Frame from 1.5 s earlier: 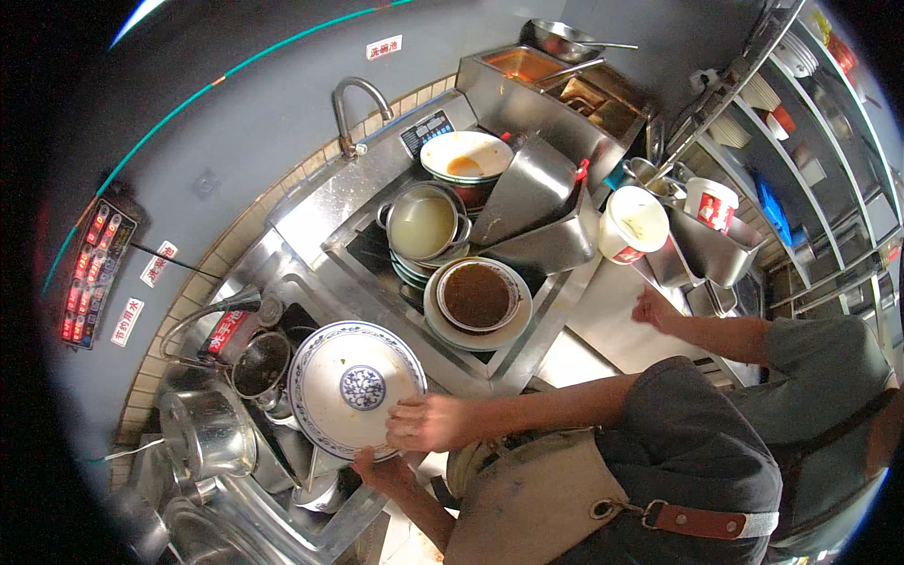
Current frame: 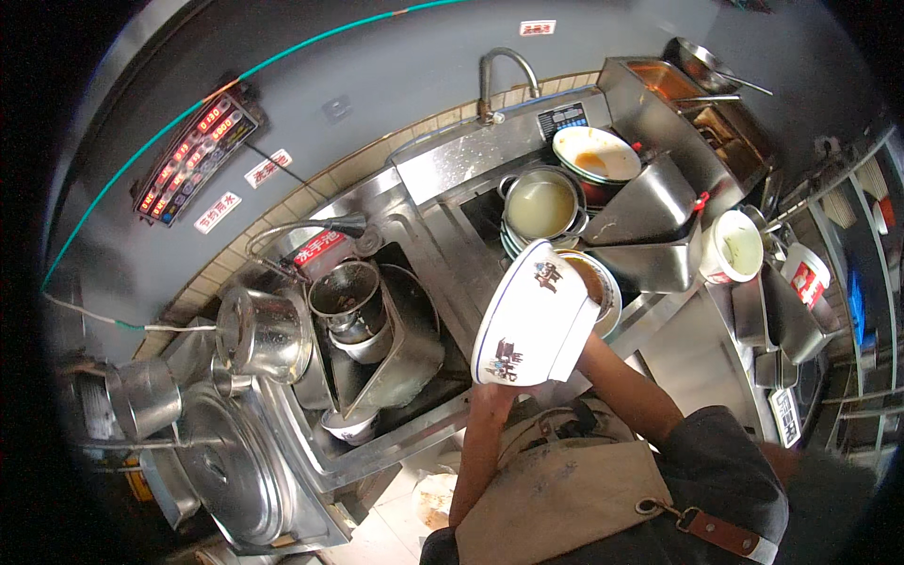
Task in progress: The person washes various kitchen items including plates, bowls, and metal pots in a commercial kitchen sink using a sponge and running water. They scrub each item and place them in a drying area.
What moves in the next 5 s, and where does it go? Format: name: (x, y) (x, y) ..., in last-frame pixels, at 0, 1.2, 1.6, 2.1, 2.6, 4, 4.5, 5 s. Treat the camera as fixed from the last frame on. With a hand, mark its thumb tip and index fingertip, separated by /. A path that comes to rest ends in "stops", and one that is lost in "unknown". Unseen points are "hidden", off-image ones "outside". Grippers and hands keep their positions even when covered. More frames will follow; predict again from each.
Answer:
large white bowl with blue pattern: (534, 316) (460, 332) (451, 334) (464, 331) (472, 323) (351, 362) (364, 349) (367, 363)
small steel pot: (347, 297) (347, 297) (347, 297) (347, 297) (347, 297) (347, 297) (357, 306) (366, 315)
worn scrubbing sponge: hidden hidden (484, 316) (512, 298) (453, 275) hidden hidden hidden
left hand: (484, 350)/(500, 336) (470, 347)/(474, 339) (447, 358)/(453, 344) (447, 359)/(452, 342) (475, 365)/(471, 349) (331, 397)/(330, 382) (340, 376)/(341, 366) (358, 362)/(358, 361)
right hand: (553, 284)/(526, 289) (464, 299)/(448, 281) (484, 319)/(471, 280) (521, 296)/(515, 274) (462, 270)/(446, 267) (602, 313)/(597, 310) (605, 304)/(608, 314) (612, 297)/(614, 301)

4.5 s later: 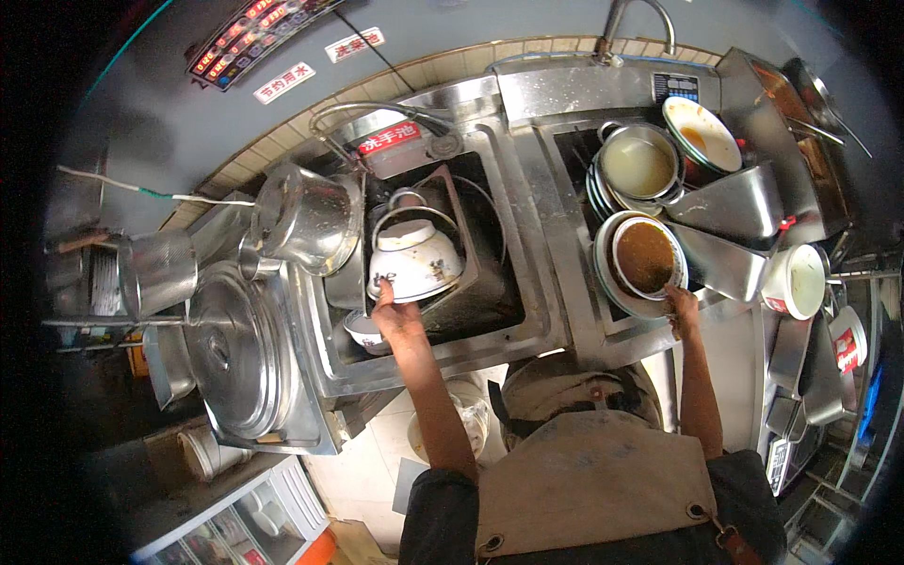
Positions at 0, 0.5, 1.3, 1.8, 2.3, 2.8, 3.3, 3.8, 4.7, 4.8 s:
large white bowl with blue pattern: (414, 258) (413, 274) (430, 303) (446, 305) hidden hidden hidden hidden hidden hidden
small blue-patterned bowl: (647, 257) (650, 251) (649, 247) (658, 234) (621, 247) (634, 243) (670, 245) (663, 252) (651, 245) (651, 246)
small steel pot: (415, 215) (422, 224) (425, 256) (438, 259) (445, 271) (443, 287) stops
white plastic tub: hidden hidden (396, 238) (404, 231) (423, 238) stops
deep rectangular steel pan: (455, 268) (450, 260) (443, 255) (444, 250) (446, 244) (438, 269) stops
left hand: (380, 282)/(383, 272) (403, 271)/(404, 270) (438, 281)/(439, 289) (453, 289)/(462, 285) (470, 302)/(475, 298) (472, 330)/(476, 325) (480, 354)/(483, 345) (523, 330)/(528, 324) (618, 253)/(607, 258) (618, 253)/(607, 258)
right hand: (670, 284)/(669, 295) (674, 279)/(675, 283) (677, 265)/(678, 276) (687, 251)/(682, 252) (645, 228)/(647, 220) (677, 229)/(681, 223) (699, 239)/(705, 224) (692, 246)/(695, 233) (687, 253)/(686, 246) (685, 253)/(684, 246)

